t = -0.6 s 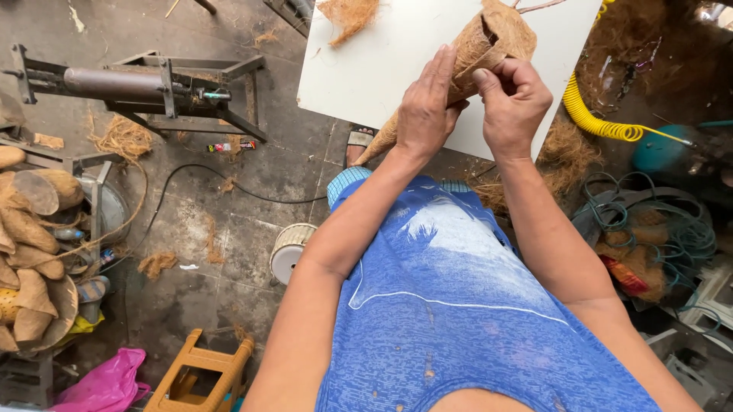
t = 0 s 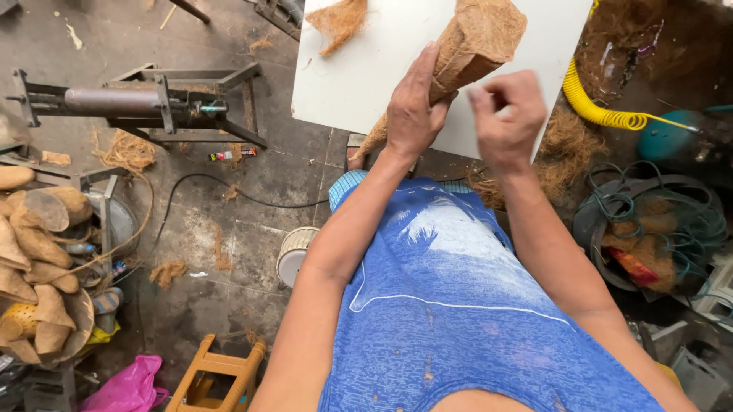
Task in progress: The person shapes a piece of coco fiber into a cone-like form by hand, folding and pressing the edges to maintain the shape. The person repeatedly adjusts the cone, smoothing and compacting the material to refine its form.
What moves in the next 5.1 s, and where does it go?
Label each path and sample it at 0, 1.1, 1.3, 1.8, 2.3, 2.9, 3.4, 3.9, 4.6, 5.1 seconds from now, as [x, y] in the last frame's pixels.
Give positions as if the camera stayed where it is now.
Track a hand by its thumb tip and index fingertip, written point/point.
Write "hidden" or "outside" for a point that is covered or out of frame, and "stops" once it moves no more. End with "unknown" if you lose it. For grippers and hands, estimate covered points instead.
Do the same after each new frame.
coco fiber cone with loop handle: [464, 55] [469, 51] [465, 54] [480, 56] [488, 45] [485, 55] [514, 48] [454, 100] [437, 97] [414, 80]
left hand: [445, 93]/[433, 46] [457, 79]/[432, 37] [459, 86]/[433, 41] [467, 85]/[447, 35] [443, 90]/[424, 20] [441, 96]/[427, 26] [483, 134]/[452, 88] [431, 56]/[433, 25] [421, 54]/[426, 29] [411, 36]/[416, 14]
right hand: [476, 83]/[484, 91] [486, 62]/[482, 51] [479, 72]/[478, 57] [454, 79]/[449, 28] [592, 41]/outside [560, 68]/outside [567, 35]/[556, 28] [468, 101]/[478, 67] [470, 58]/[471, 51] [455, 60]/[465, 34]

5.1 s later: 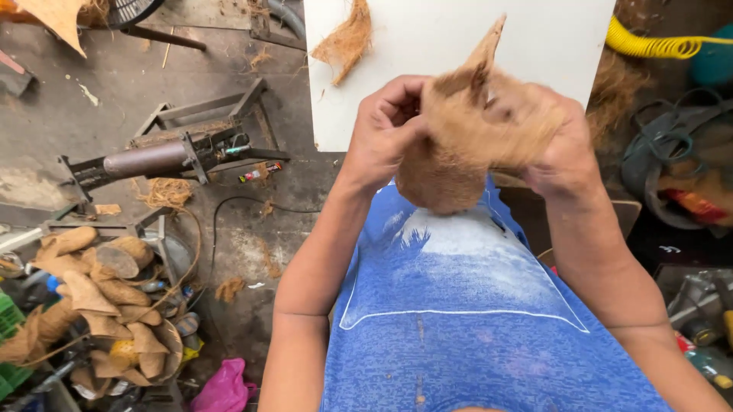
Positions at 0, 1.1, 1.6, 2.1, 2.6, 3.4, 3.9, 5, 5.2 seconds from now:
coco fiber cone with loop handle: [449, 154] [493, 124] [493, 137] [497, 141] [471, 137] [504, 110] [499, 59] [460, 48] [457, 49]
left hand: [440, 118]/[440, 90] [478, 130]/[483, 89] [474, 124]/[483, 99] [477, 119]/[477, 121] [459, 105]/[455, 68] [459, 97]/[465, 78] [474, 43]/[466, 35] [492, 125]/[507, 114] [491, 127]/[506, 116]
right hand: [489, 129]/[495, 94] [530, 114]/[535, 99] [545, 125]/[537, 101] [532, 120]/[530, 103] [518, 100]/[511, 77] [505, 105]/[517, 49] [575, 31]/outside [546, 87]/[562, 61] [540, 86]/[559, 62]

